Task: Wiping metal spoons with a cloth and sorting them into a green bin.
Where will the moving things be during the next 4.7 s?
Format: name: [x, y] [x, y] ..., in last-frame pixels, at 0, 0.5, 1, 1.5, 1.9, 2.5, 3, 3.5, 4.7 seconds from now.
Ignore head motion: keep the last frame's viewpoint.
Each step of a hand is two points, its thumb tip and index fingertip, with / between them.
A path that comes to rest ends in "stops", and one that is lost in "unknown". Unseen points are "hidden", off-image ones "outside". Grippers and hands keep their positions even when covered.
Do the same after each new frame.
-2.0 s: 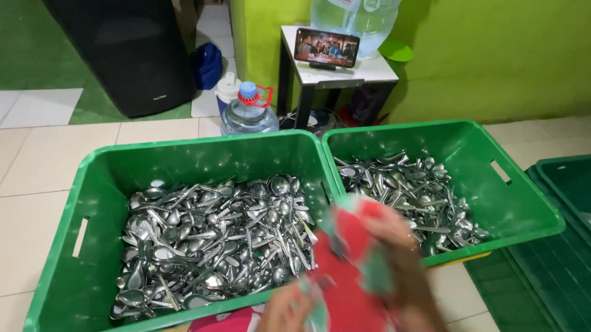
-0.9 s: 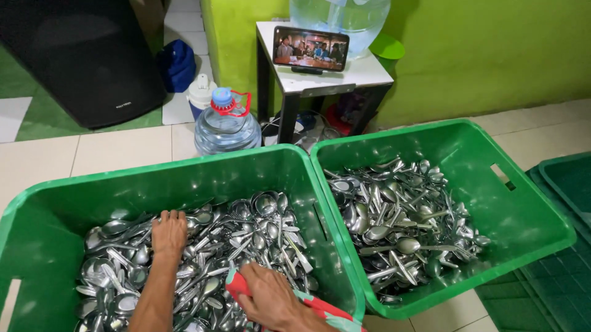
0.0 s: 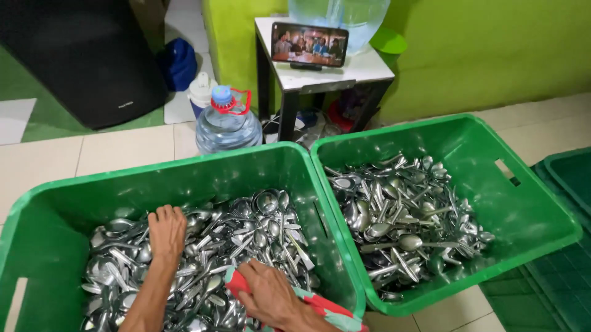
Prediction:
red floral cloth: [303, 302] [293, 285] [295, 285] [293, 288] [291, 280] [292, 278] [293, 281] [293, 286] [295, 286]
small bunch of metal spoons: hidden [261, 210] [262, 222] [264, 227] [241, 218] [263, 225] [240, 226] [257, 225] [266, 222]
left hand: [176, 215]/[173, 215] [245, 232]/[250, 235] [258, 235]/[262, 241] [255, 240]/[258, 246] [246, 239]/[255, 235] [255, 241]/[260, 251] [240, 236]/[247, 240] [254, 237]/[262, 244] [290, 244]/[273, 233]
right hand: [247, 288]/[244, 275] [280, 220]/[279, 208] [283, 205]/[282, 203] [282, 206]/[281, 204] [287, 205]/[282, 203] [288, 202]/[282, 197] [287, 205]/[282, 197] [281, 213]/[267, 197] [273, 219]/[272, 221]

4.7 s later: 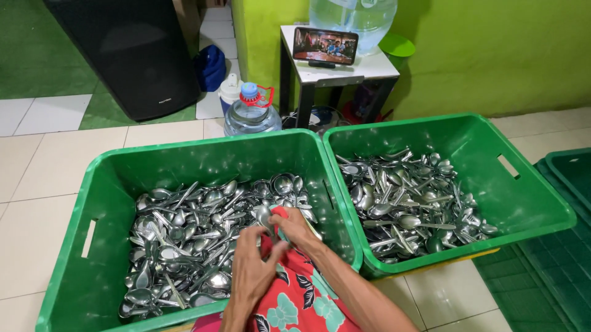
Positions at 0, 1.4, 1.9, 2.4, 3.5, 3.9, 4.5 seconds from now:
small bunch of metal spoons: [266, 224] [241, 227] [225, 226] [244, 222] [231, 230] [226, 227] [258, 242]
left hand: [290, 246]/[273, 235] [224, 210]/[243, 210] [218, 222]/[224, 223] [238, 216]/[235, 221] [213, 228]/[217, 228] [219, 214]/[223, 204] [246, 215]/[264, 216]
right hand: [273, 221]/[272, 223] [261, 241]/[249, 239] [270, 229]/[269, 235] [266, 225]/[259, 207] [264, 229]/[263, 220] [250, 251]/[260, 253] [261, 232]/[258, 223]

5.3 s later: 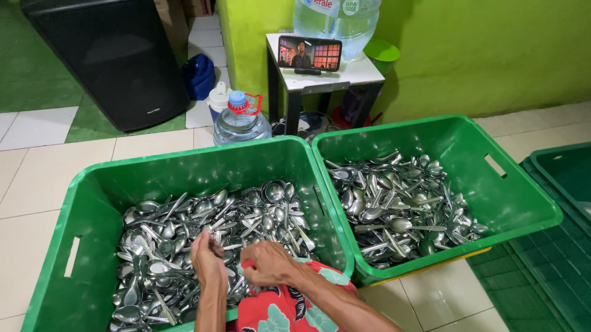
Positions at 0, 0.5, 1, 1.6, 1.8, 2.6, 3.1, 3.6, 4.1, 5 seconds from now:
red floral cloth: [282, 304] [283, 299] [293, 303] [284, 303] [285, 301] [288, 296] stops
small bunch of metal spoons: [216, 245] [224, 242] [310, 197] hidden hidden hidden hidden hidden hidden hidden
small bunch of metal spoons: hidden hidden hidden hidden hidden hidden hidden hidden [230, 245] [252, 233]
left hand: [201, 233]/[211, 227] [202, 234]/[200, 240] [266, 204]/[272, 195] [221, 225]/[217, 220] [205, 262]/[207, 258] [195, 255]/[193, 255] [204, 259]/[203, 257] [204, 248]/[201, 256] [214, 242]/[218, 241] [246, 244]/[247, 248]
right hand: [251, 269]/[249, 269] [255, 241]/[252, 238] [266, 239]/[266, 236] [267, 250]/[263, 248] [268, 251]/[261, 245] [267, 253]/[264, 245] [265, 252]/[266, 249] [267, 248]/[268, 248] [267, 236]/[268, 239] [255, 233]/[257, 226]

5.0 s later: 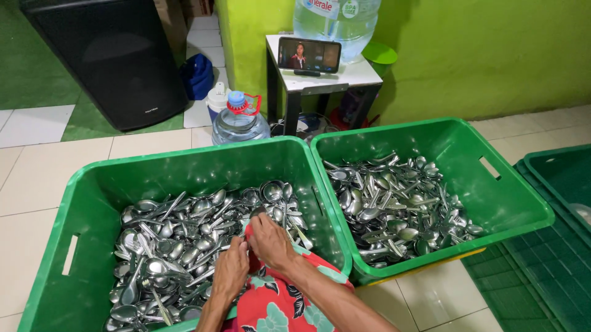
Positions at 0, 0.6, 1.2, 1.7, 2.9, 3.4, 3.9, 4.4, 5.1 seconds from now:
red floral cloth: [282, 295] [283, 292] [284, 294] [283, 298] [283, 302] [283, 282] [284, 285] [286, 290] [280, 283]
small bunch of metal spoons: [249, 233] [252, 236] [248, 230] [249, 240] [249, 245] [255, 232] [254, 235] [250, 218] [226, 210]
left hand: [243, 244]/[244, 249] [250, 244]/[244, 249] [243, 244]/[244, 251] [246, 246]/[249, 253] [244, 246]/[243, 250] [238, 248]/[242, 258] [241, 245]/[249, 254] [271, 263]/[264, 268] [223, 219]/[234, 212]
right hand: [253, 234]/[254, 227] [264, 223]/[265, 223] [266, 222]/[268, 216] [258, 229]/[259, 226] [253, 238]/[253, 232] [288, 208]/[289, 207] [265, 223]/[265, 222] [266, 211]/[262, 224] [276, 208]/[273, 209]

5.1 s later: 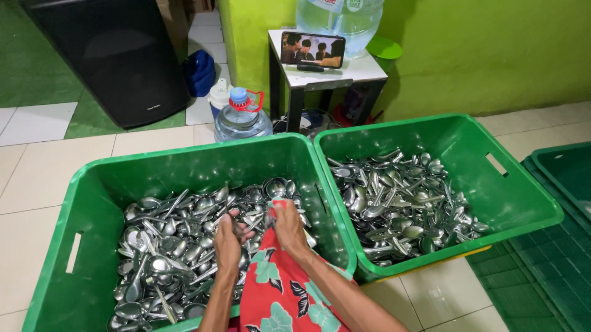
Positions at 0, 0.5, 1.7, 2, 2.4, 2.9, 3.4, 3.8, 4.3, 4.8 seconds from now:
red floral cloth: [282, 281] [282, 295] [283, 285] [282, 287] [283, 288] [283, 293] [285, 294] [284, 286] stops
small bunch of metal spoons: [227, 208] [230, 212] [260, 222] [249, 227] [251, 230] [247, 232] [246, 237] [249, 227] [256, 225] [233, 224]
left hand: [224, 218]/[236, 211] [229, 220]/[248, 215] [253, 233]/[260, 244] [249, 233]/[243, 241] [255, 235]/[253, 239] [247, 243]/[243, 232] [249, 242]/[243, 234] [256, 238]/[244, 222] [257, 237]/[254, 221] [241, 232]/[232, 226]
right hand: [278, 207]/[275, 207] [251, 242]/[239, 231] [275, 211]/[276, 204] [271, 218]/[266, 203] [267, 221]/[256, 211] [256, 228]/[247, 219] [257, 223]/[254, 212] [268, 221]/[265, 223] [269, 220]/[263, 221] [281, 208]/[284, 222]

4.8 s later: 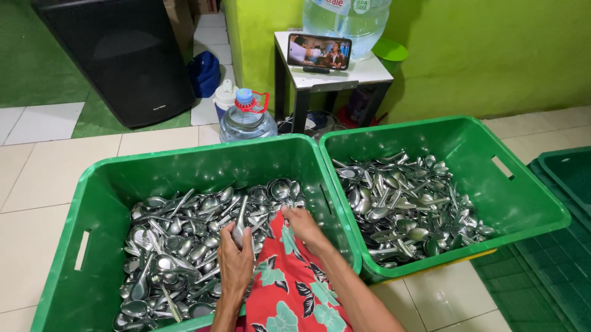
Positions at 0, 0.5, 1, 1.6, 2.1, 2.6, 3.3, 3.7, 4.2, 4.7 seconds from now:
red floral cloth: [291, 281] [291, 277] [289, 278] [292, 282] [291, 285] [289, 284] [286, 288] [288, 284] [288, 293] [284, 280]
small bunch of metal spoons: [240, 222] [233, 217] [248, 220] [272, 239] [254, 229] [263, 211] [247, 221] [267, 218] [228, 218] [239, 212]
left hand: [248, 231]/[239, 224] [242, 228]/[246, 236] [258, 230]/[248, 234] [277, 244]/[273, 236] [268, 239]/[252, 229] [265, 230]/[257, 210] [264, 237]/[255, 206] [265, 250]/[266, 212] [231, 220]/[229, 201] [242, 220]/[242, 210]
right hand: [287, 207]/[290, 222] [281, 217]/[276, 217] [279, 213]/[269, 214] [281, 212]/[278, 213] [267, 220]/[263, 223] [276, 212]/[270, 220] [260, 222]/[256, 221] [274, 210]/[277, 198] [250, 242]/[254, 251] [269, 216]/[269, 220]

